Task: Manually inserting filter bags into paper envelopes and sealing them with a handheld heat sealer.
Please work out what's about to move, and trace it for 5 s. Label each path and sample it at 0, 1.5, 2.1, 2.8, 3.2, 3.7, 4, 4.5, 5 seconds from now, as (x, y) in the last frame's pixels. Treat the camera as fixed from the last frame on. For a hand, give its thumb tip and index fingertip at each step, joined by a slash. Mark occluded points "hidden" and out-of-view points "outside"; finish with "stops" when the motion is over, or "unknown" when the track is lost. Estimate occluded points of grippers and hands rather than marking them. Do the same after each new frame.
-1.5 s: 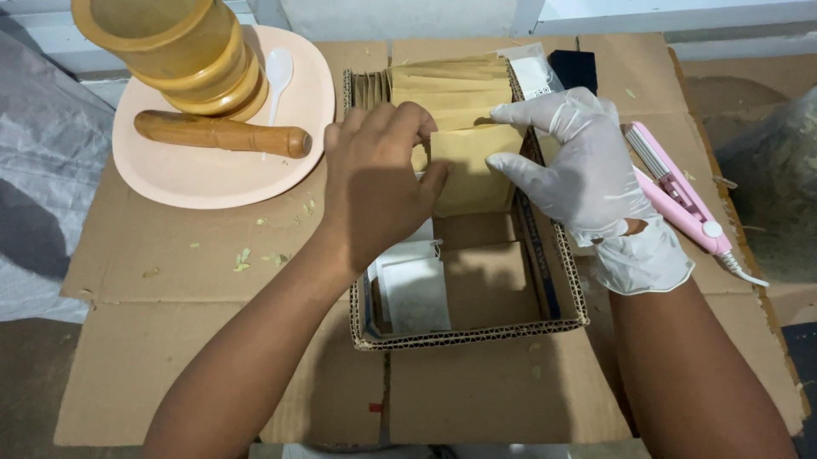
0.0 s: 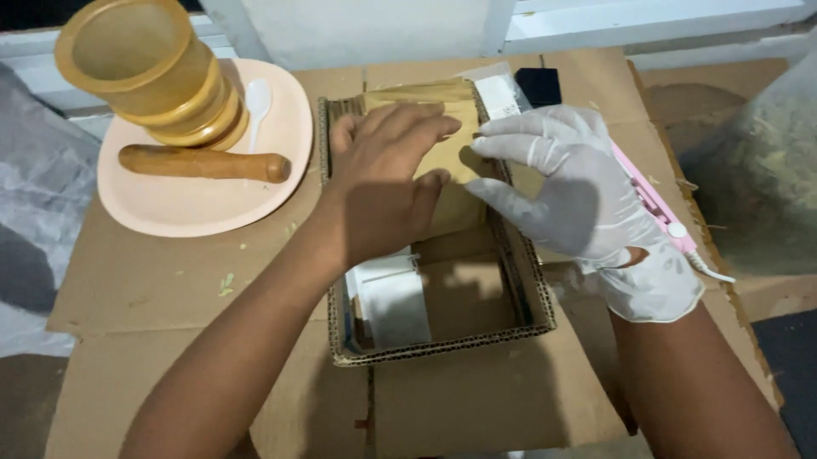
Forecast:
pink handheld heat sealer: (654, 204) (653, 164) (643, 144) (482, 127) (472, 137) (466, 145) (458, 143) (459, 150) (456, 153)
brown paper envelope: (454, 186) (454, 186) (454, 186) (454, 186) (445, 189) (444, 190) (443, 191) (444, 199) (444, 206)
left hand: (438, 176)/(456, 125) (611, 200)/(601, 173) (586, 170)/(599, 134) (436, 185)/(410, 150) (421, 174)/(407, 191) (421, 173)/(409, 184) (425, 176)/(410, 173) (441, 167)/(423, 157) (439, 170)/(426, 158)
right hand: (470, 186)/(474, 152) (630, 201)/(641, 181) (620, 179)/(641, 157) (478, 159)/(468, 104) (479, 158)/(462, 117) (465, 156)/(452, 141) (460, 149)/(450, 145) (455, 151)/(450, 154) (456, 160)/(442, 161)

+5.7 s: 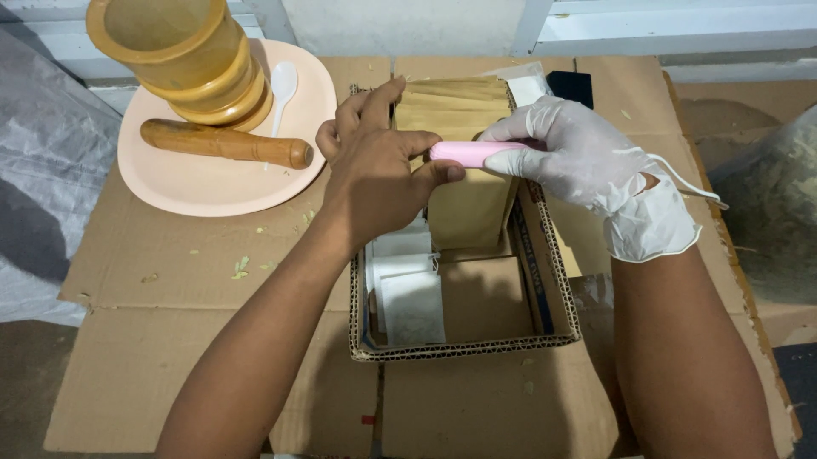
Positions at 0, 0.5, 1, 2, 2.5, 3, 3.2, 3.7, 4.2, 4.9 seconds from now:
pink handheld heat sealer: (489, 154) (488, 154) (510, 151) (505, 155) (503, 153) (504, 150) (503, 150) (491, 158) (488, 164) (490, 171)
left hand: (467, 168)/(450, 159) (467, 168)/(450, 167) (487, 175)/(467, 164) (482, 174)/(468, 159) (482, 175)/(468, 155) (480, 177)/(455, 153) (475, 186)/(461, 107) (470, 189)/(465, 168) (467, 194)/(466, 173) (475, 194)/(470, 169)
right hand: (487, 163)/(473, 160) (485, 163)/(470, 162) (509, 166)/(493, 153) (502, 176)/(491, 153) (502, 177)/(488, 151) (508, 170)/(492, 146) (508, 165)/(492, 148) (503, 163)/(513, 182) (502, 169)/(492, 174) (505, 176)/(493, 177)

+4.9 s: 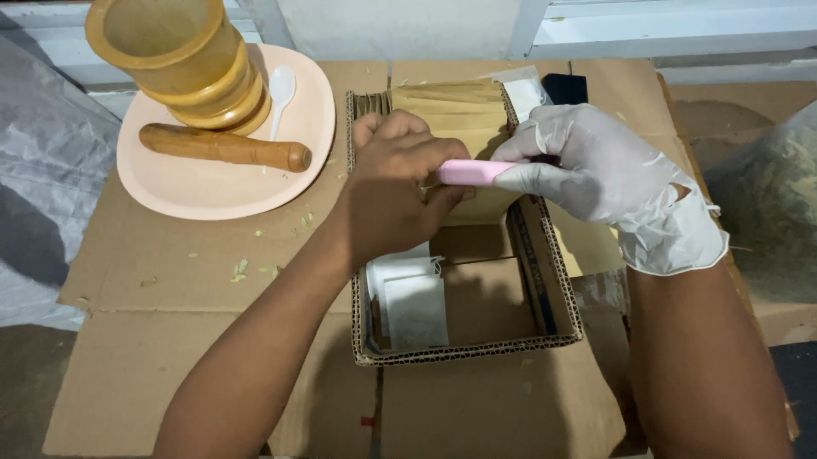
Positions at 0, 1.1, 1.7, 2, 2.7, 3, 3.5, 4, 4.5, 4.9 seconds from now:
pink handheld heat sealer: (488, 172) (496, 177) (513, 157) (523, 149) (600, 152) (667, 169) (725, 190) (689, 184) (685, 208) (680, 232)
brown paper envelope: (480, 201) (478, 202) (473, 204) (470, 201) (520, 173) (520, 173) (520, 173) (520, 173) (520, 173) (477, 198)
left hand: (473, 196)/(469, 171) (471, 204)/(466, 150) (466, 202)/(462, 118) (459, 195)/(452, 103) (528, 189)/(527, 100) (581, 184)/(599, 123) (652, 183)/(649, 179) (649, 191)/(645, 170) (514, 158)/(520, 131) (446, 185)/(457, 136)
right hand: (503, 177)/(491, 178) (511, 180)/(504, 187) (515, 182)/(487, 144) (520, 179)/(498, 128) (571, 194)/(546, 121) (624, 210)/(615, 139) (666, 214)/(705, 219) (643, 207)/(667, 190) (546, 159)/(546, 124) (470, 170)/(484, 152)

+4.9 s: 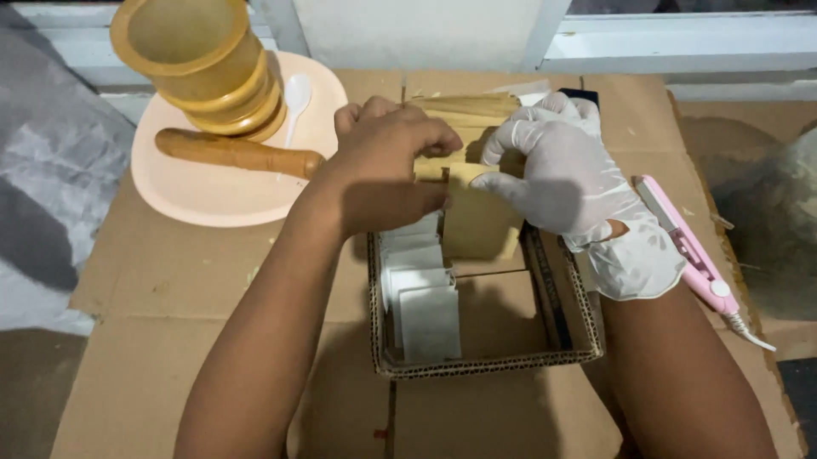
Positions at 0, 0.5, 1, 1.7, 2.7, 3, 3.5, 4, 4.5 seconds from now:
brown paper envelope: (481, 214) (493, 192) (485, 198) (482, 217) (476, 216) (475, 222) (478, 230) stops
left hand: (450, 200)/(460, 152) (461, 211)/(459, 170) (443, 163)/(446, 172) (464, 195)/(473, 187) (438, 191)/(449, 184) (440, 196)/(443, 185) (435, 202)/(437, 181) (401, 242)/(423, 266) (371, 264)/(398, 279)
right hand: (473, 184)/(487, 167) (504, 150)/(507, 112) (492, 190)/(492, 141) (487, 204)/(498, 193) (478, 222)/(509, 159) (484, 225)/(499, 177) (487, 223)/(504, 173) (473, 227)/(468, 194) (457, 296)/(422, 273)

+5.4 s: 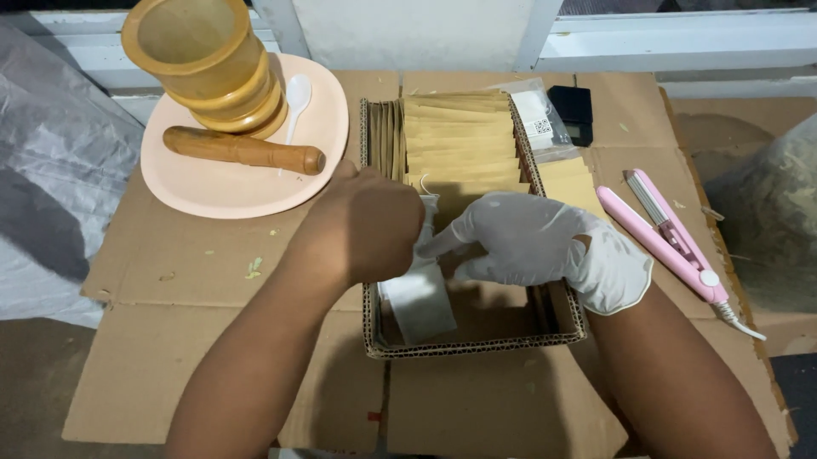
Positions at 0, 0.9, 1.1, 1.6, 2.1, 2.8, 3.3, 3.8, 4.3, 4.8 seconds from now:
white drawstring filter bag: (421, 303) (423, 294) (422, 287) (424, 287) (425, 293) (429, 282) (436, 281) (433, 284) (436, 277) (430, 262)
left hand: (390, 237)/(393, 251) (406, 227)/(400, 244) (411, 223)/(409, 243) (390, 227)/(396, 248) (389, 221)/(396, 240) (409, 243)/(415, 227) (410, 248)/(409, 225) (400, 242)/(393, 229) (388, 219)/(393, 215) (388, 220)/(396, 217)
right hand: (440, 278)/(432, 257) (458, 274)/(442, 266) (456, 265)/(446, 255) (458, 266)/(440, 258) (447, 248)/(436, 233) (444, 240)/(437, 230) (441, 226)/(450, 240) (443, 235)/(426, 231) (448, 225)/(439, 218) (434, 294)/(435, 258)

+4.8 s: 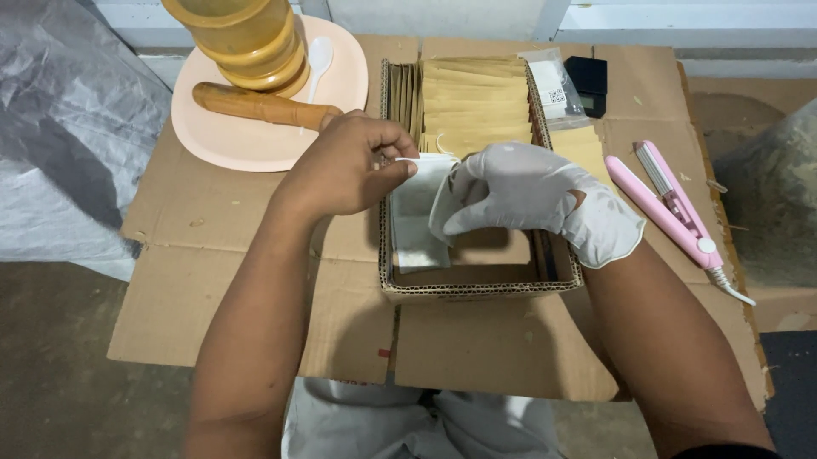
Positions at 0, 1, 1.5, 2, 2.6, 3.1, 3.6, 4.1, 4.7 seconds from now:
white drawstring filter bag: (443, 212) (471, 203) (514, 144) (496, 173) (502, 163) (510, 150) stops
white drawstring filter bag: (419, 189) (423, 206) (423, 219) (434, 218) (429, 217) (431, 221) (420, 238) stops
left hand: (406, 170)/(413, 168) (409, 184)/(417, 180) (399, 201)/(413, 191) (406, 205)/(423, 205) (407, 202)/(419, 204) (400, 197)/(400, 184) (389, 182)/(400, 178) (388, 178)/(403, 177) (377, 178)/(399, 154)
right hand: (446, 239)/(447, 209) (466, 202)/(468, 200) (500, 136)/(516, 138) (515, 163)/(509, 171) (515, 208)/(460, 166) (443, 219)/(441, 204) (439, 223)/(448, 200) (419, 216)/(432, 202) (396, 214)/(402, 199)

